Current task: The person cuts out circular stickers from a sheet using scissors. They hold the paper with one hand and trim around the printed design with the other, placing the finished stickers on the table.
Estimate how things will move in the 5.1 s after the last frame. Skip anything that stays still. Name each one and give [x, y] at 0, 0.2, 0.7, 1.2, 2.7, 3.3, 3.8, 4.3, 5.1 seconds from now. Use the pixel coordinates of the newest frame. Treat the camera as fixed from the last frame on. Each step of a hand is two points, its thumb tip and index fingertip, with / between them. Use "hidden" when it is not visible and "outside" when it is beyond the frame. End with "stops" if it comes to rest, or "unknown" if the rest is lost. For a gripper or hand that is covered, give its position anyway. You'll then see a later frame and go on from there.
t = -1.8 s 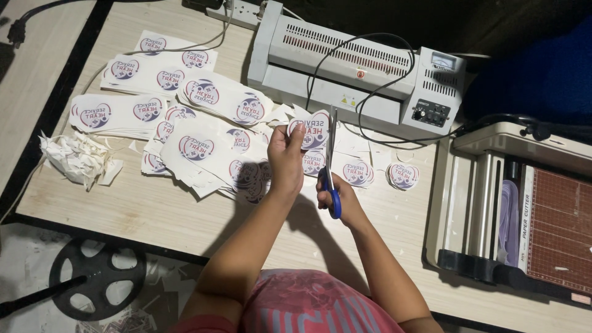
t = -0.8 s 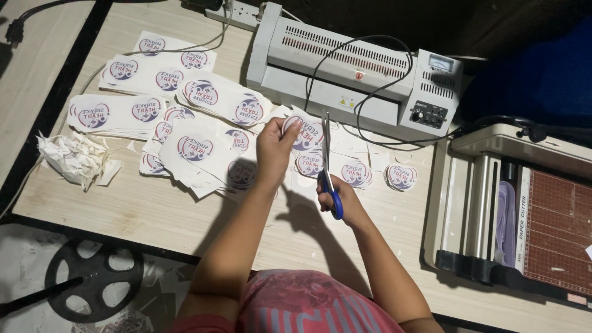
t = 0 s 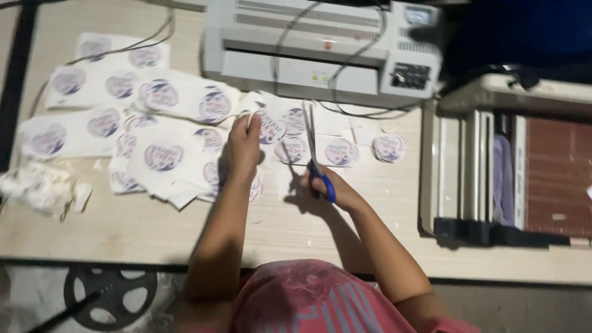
blue-handled scissors: [314, 165] [352, 148] [431, 144] [424, 140] [327, 124] [342, 117] [354, 129] [353, 134] [302, 161]
round Heart Service sticker: [269, 129] [319, 147] [412, 148] [409, 145] [395, 148] stops
round Heart Service sticker: [297, 120] [297, 120] [297, 120] [297, 120] [278, 116] [291, 132] [302, 142] [304, 145] [283, 97]
left hand: [262, 119]/[263, 123] [312, 147]/[307, 142] [401, 152]/[398, 138] [397, 154]/[407, 142] [272, 126]/[269, 123] [286, 139]/[283, 140] [300, 149]/[297, 150] [300, 153]/[298, 152] [277, 110]/[278, 105]
right hand: [308, 185]/[308, 181] [328, 163]/[334, 158] [414, 154]/[421, 155] [415, 157]/[423, 148] [306, 136]/[314, 129] [322, 136]/[331, 132] [335, 142]/[345, 140] [335, 144]/[347, 139] [300, 183]/[287, 175]

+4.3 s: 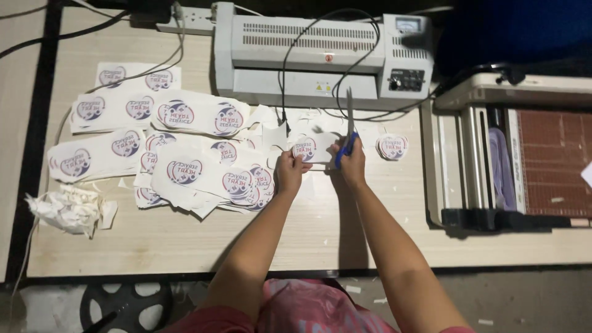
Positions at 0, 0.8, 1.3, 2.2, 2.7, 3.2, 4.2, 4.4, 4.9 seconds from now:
blue-handled scissors: [351, 134] [306, 163] [300, 147] [309, 153] [319, 155] [324, 157] [324, 164] [324, 164] [319, 161]
round Heart Service sticker: [304, 148] [281, 103] [289, 104] [300, 113] [300, 114] [301, 117] [296, 122] [298, 127] [304, 133]
left hand: [301, 155]/[299, 155] [280, 118]/[280, 112] [285, 117]/[285, 113] [294, 124]/[292, 122] [289, 122]/[293, 120] [290, 123]/[294, 126] [283, 111]/[283, 111] [289, 116]/[288, 113] [297, 121]/[299, 118]
right hand: [335, 144]/[345, 139] [307, 184]/[292, 177] [296, 171]/[286, 162] [303, 172]/[298, 167] [308, 174]/[311, 170] [312, 176]/[318, 174] [316, 189]/[322, 183] [322, 190]/[323, 182] [325, 188]/[315, 181]

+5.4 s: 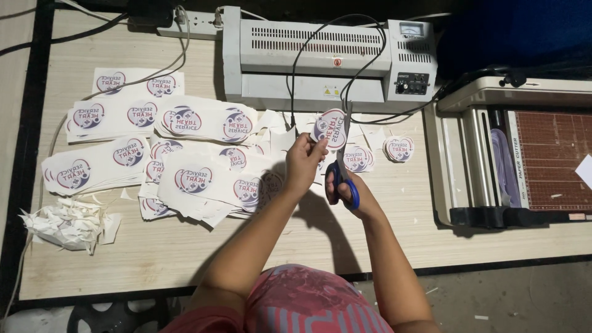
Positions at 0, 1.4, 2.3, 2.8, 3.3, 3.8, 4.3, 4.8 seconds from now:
blue-handled scissors: [339, 161] [351, 149] [333, 167] [335, 167] [342, 168] stops
round Heart Service sticker: [331, 130] [328, 140] [313, 134] [311, 132] [317, 135] [316, 138] [316, 136] [321, 142]
left hand: [325, 141]/[323, 144] [325, 141]/[327, 146] [310, 131]/[312, 129] [310, 130]/[308, 136] [316, 134]/[308, 141] [315, 135]/[308, 142] [313, 134]/[315, 134] [319, 140]/[321, 141]
right hand: [345, 187]/[328, 182] [330, 160]/[333, 157] [337, 196]/[321, 184] [331, 192]/[328, 186] [348, 197]/[338, 186] [347, 200]/[345, 187] [345, 200]/[347, 189] [355, 201]/[341, 189]

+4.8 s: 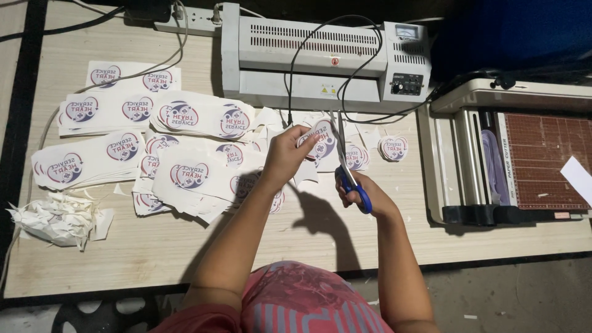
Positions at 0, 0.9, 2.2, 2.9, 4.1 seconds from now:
blue-handled scissors: [344, 166] [341, 169] [420, 152] [411, 139] [322, 161]
round Heart Service sticker: [319, 140] [314, 139] [399, 155] [397, 153] [396, 151]
white paper offcut: [305, 171] [305, 171] [305, 171] [305, 171] [283, 134]
left hand: [317, 137]/[319, 139] [311, 134]/[313, 134] [393, 161]/[395, 153] [393, 168]/[400, 144] [282, 149]/[271, 136]
right hand: [353, 198]/[339, 187] [338, 196]/[339, 189] [404, 160]/[410, 161] [406, 152]/[411, 144] [330, 175]/[333, 160]

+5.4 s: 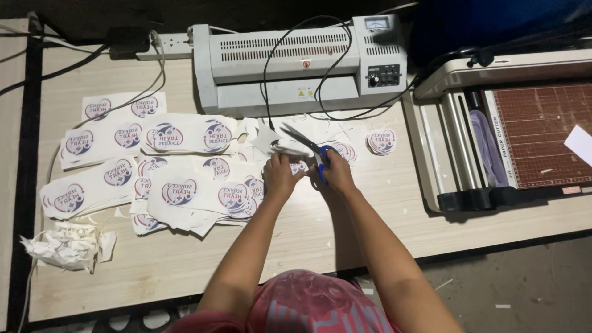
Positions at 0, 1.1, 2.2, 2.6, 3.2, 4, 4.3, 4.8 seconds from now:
blue-handled scissors: [315, 150] [318, 146] [351, 142] [341, 152] [313, 163] [314, 165] [320, 162] [324, 168]
Heart Service sticker strip: [296, 166] [299, 166] [318, 145] [301, 131] [300, 125] [297, 125] [303, 132] [296, 134]
left hand: [302, 171]/[286, 157] [301, 176]/[296, 162] [318, 156]/[307, 141] [294, 140]/[296, 144] [295, 135]/[295, 137] [286, 130]/[289, 128] [291, 133]/[293, 132] [282, 130]/[284, 129]
right hand: [319, 166]/[323, 155] [313, 166]/[322, 153] [330, 148]/[337, 148] [326, 159]/[333, 159] [323, 189]/[299, 181] [304, 186]/[309, 186] [320, 184]/[312, 180] [314, 189]/[321, 186]

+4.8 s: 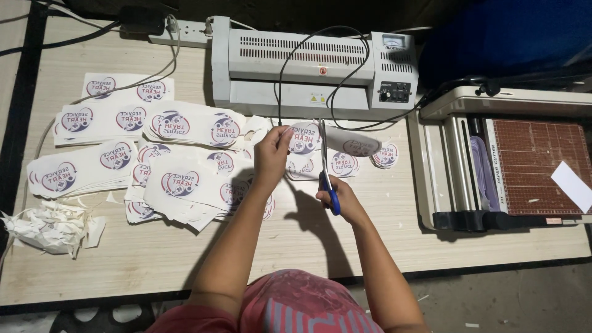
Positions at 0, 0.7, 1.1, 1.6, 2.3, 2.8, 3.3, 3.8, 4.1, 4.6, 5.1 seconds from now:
blue-handled scissors: [326, 174] [324, 176] [346, 149] [323, 167] [315, 169] [321, 170] [319, 169] [318, 166] [319, 166] [321, 166] [323, 169]
Heart Service sticker strip: [303, 138] [300, 142] [312, 161] [300, 128] [298, 127] [299, 127] [300, 127] [308, 133] [313, 138] [309, 137] [305, 137]
left hand: [292, 133]/[293, 132] [288, 135]/[291, 127] [312, 150]/[309, 128] [303, 138]/[306, 135] [300, 135]/[302, 130] [301, 134]/[301, 131] [301, 134]/[301, 131] [306, 137]/[308, 139] [311, 141]/[310, 151] [306, 140]/[308, 144] [299, 136]/[295, 150]
right hand: [315, 194]/[321, 192] [314, 194]/[321, 194] [322, 167]/[325, 164] [325, 192]/[311, 173] [313, 197]/[302, 183] [325, 199]/[311, 187] [320, 198]/[314, 187] [326, 195]/[308, 188] [333, 193]/[306, 186] [321, 193]/[311, 186] [322, 198]/[312, 188]

